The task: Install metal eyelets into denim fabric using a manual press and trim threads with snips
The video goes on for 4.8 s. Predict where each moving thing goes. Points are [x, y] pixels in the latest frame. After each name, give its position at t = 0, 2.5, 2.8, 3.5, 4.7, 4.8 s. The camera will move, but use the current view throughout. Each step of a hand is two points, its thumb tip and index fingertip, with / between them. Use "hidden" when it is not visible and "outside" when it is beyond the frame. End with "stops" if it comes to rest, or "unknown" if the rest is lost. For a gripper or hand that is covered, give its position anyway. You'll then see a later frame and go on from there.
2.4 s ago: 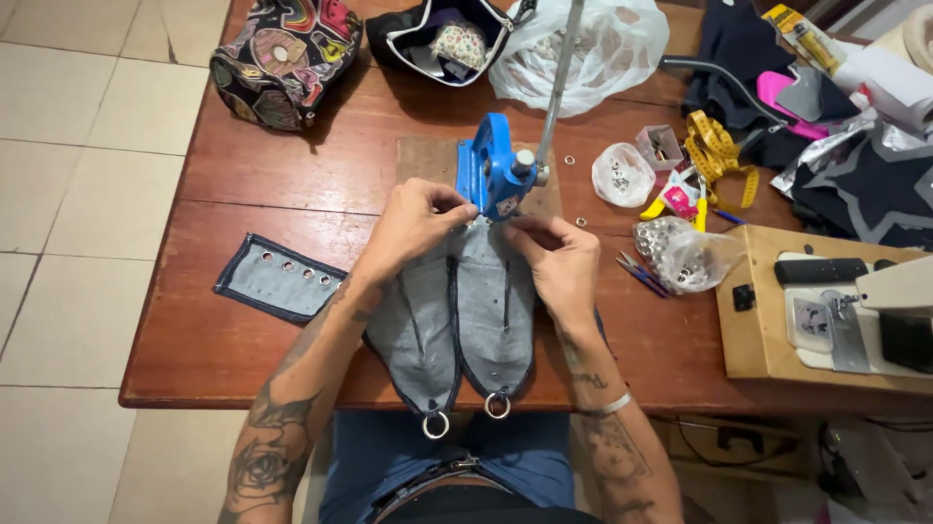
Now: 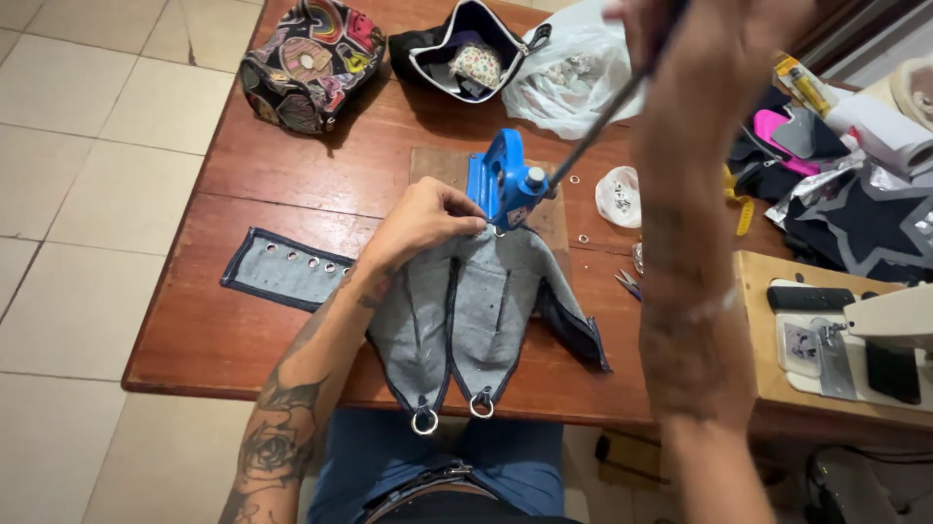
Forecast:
denim piece with pockets and rings: [452, 298] [464, 283] [464, 283] [465, 287] [432, 332] [429, 329]
metal lever of the blue eyelet press: [605, 119] [585, 219] [580, 180] [572, 110] stops
left hand: [483, 226]/[485, 223] [539, 104]/[522, 148] [528, 104]/[532, 146] [480, 218]/[469, 228] [475, 295]/[470, 293] [473, 296]/[469, 296]
right hand: outside/[684, 0] [609, 295]/[602, 318] unknown

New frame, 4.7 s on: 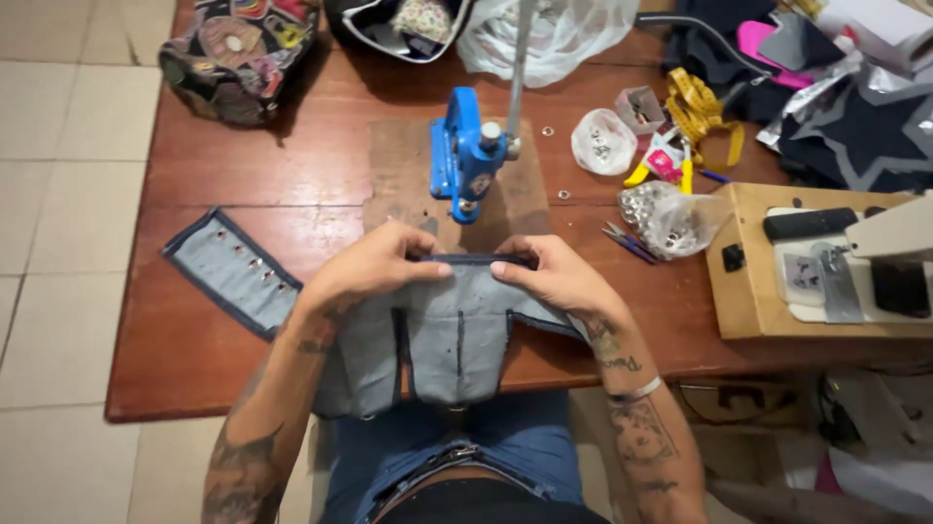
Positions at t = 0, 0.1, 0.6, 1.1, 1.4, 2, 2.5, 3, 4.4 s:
purple thread snips: [630, 243] [630, 243] [623, 232] [527, 256] [472, 268] [461, 268] [463, 266] [457, 259] [442, 261]
left hand: [451, 276]/[447, 274] [451, 276]/[447, 276] [462, 271]/[471, 253] [458, 277]/[468, 257] [459, 277]/[469, 256] [460, 279]/[469, 256] [461, 282]/[465, 258] stops
right hand: [497, 265]/[495, 253] [538, 245]/[535, 233] [618, 245]/[631, 233] [553, 288]/[542, 265] [488, 302]/[495, 277] [482, 298]/[492, 282] [480, 293]/[493, 290] [478, 288]/[489, 287] [471, 291]/[475, 282]

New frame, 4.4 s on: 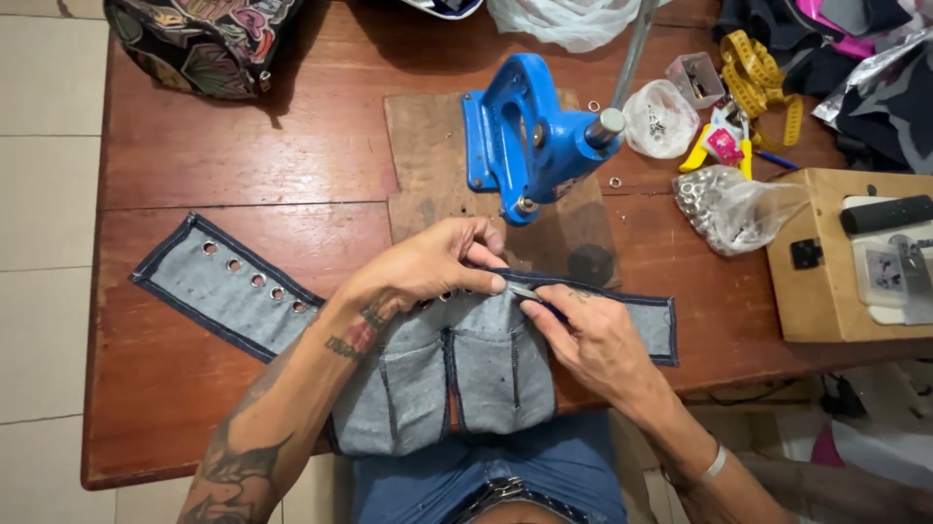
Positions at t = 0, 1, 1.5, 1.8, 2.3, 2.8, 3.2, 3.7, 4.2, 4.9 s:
purple thread snips: [536, 298] [548, 308] [552, 306] [552, 305] [549, 308] [549, 309] [546, 311] [544, 299] [542, 300] [552, 309]

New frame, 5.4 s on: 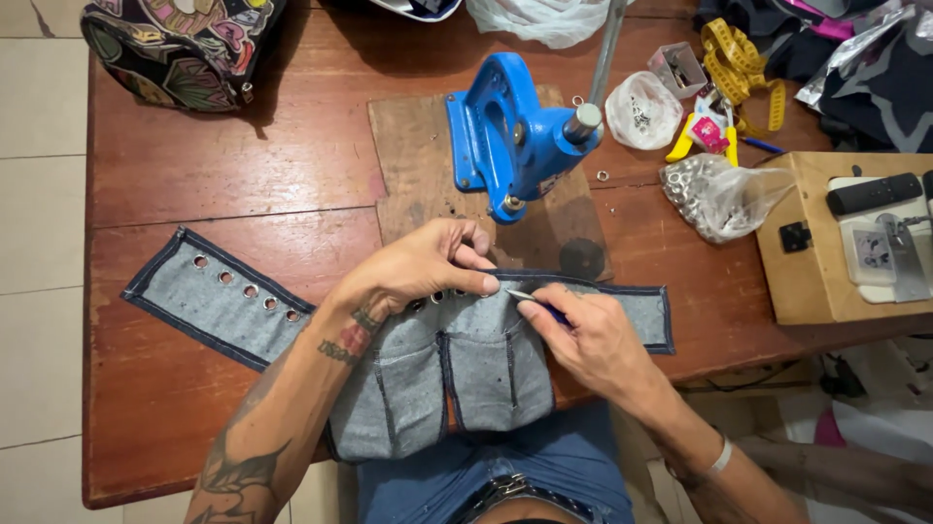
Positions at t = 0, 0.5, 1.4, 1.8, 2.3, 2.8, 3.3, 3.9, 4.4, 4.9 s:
denim piece with pockets and rings: [442, 341] [441, 340] [441, 339] [441, 339] [442, 341] [442, 339] [442, 341] [449, 342] [448, 336] [428, 317]
purple thread snips: [541, 304] [537, 304] [535, 301] [544, 308] [542, 307] [538, 304] [534, 310] [654, 261] [681, 272] [681, 272]
left hand: [501, 295]/[491, 260] [500, 295]/[490, 260] [499, 294]/[489, 258] [498, 291]/[488, 258] [500, 294]/[488, 258] [499, 290]/[486, 257] [499, 291]/[485, 257] [508, 283]/[500, 258] [507, 287]/[500, 251] [460, 261]/[453, 255]
right hand: [524, 310]/[529, 305] [526, 314]/[533, 301] [527, 310]/[534, 305] [529, 315]/[535, 306] [526, 314]/[533, 305] [520, 309]/[527, 304] [518, 312]/[525, 303] [641, 258]/[661, 251] [599, 264]/[601, 237] [526, 252]/[523, 243]

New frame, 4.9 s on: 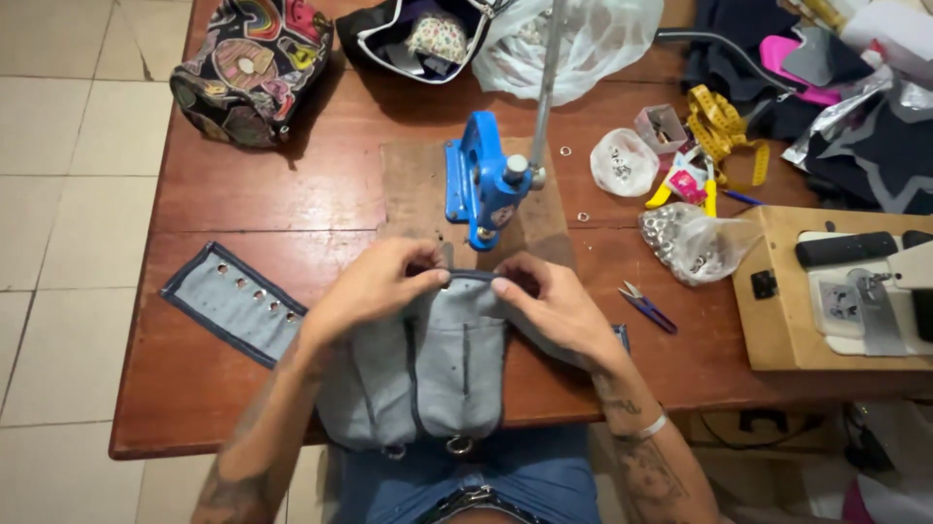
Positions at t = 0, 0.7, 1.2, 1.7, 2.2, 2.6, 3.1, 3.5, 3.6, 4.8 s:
denim piece with pockets and rings: [413, 332] [422, 355] [424, 359] [421, 363] [421, 366] [422, 366] [417, 364] [410, 363] [413, 368] [441, 307]
metal eyelet: hidden hidden hidden hidden hidden hidden [621, 223] [480, 234] [484, 243] hidden
left hand: [445, 285]/[441, 281] [452, 304]/[446, 298] [456, 304]/[447, 300] [452, 304]/[445, 300] [452, 305]/[447, 299] [453, 306]/[447, 301] [448, 304]/[444, 298] [447, 307]/[444, 298] [449, 307]/[444, 295] [477, 228]/[469, 234]
right hand: [500, 281]/[501, 274] [614, 170]/[610, 153] [705, 263]/[703, 251] [668, 236]/[666, 222] [679, 247]/[684, 226] [684, 241]/[683, 226] [615, 233]/[625, 212] [482, 246]/[494, 233] [482, 249]/[494, 237] [494, 218]/[498, 228]

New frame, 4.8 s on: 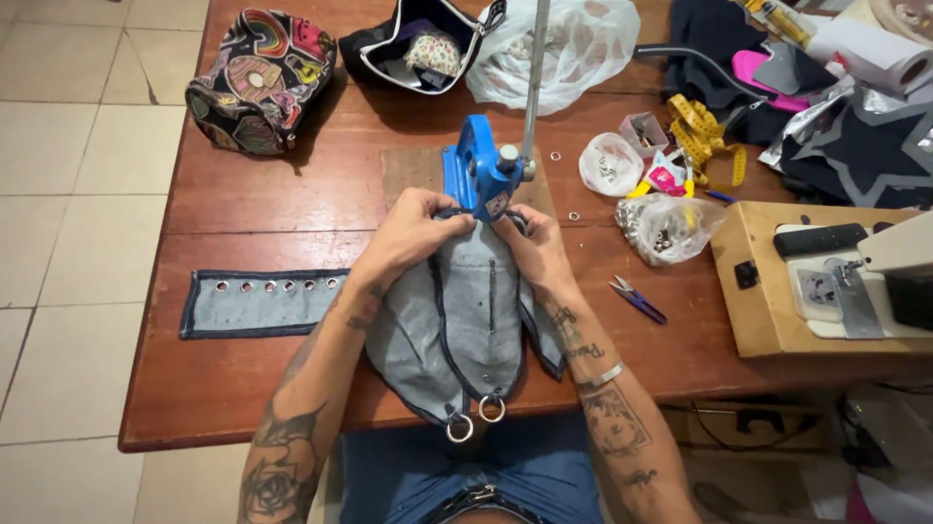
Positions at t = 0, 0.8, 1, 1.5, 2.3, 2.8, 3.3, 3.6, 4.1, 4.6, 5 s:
small metal washer ring: [555, 156] [555, 156] [555, 156] [555, 156] [555, 156] [555, 156] [555, 156] [555, 156] [547, 164] stops
left hand: [472, 222]/[465, 229] [478, 228]/[480, 206] [485, 232]/[485, 211] stops
right hand: [488, 214]/[493, 224] [485, 213]/[491, 222] [483, 214]/[486, 221] [489, 220]/[486, 219] [560, 154]/[557, 141] [599, 175]/[602, 161] [610, 166]/[611, 158] [592, 150]/[600, 142] [527, 162]/[531, 159] [524, 182]/[536, 163] [539, 170]/[541, 159]

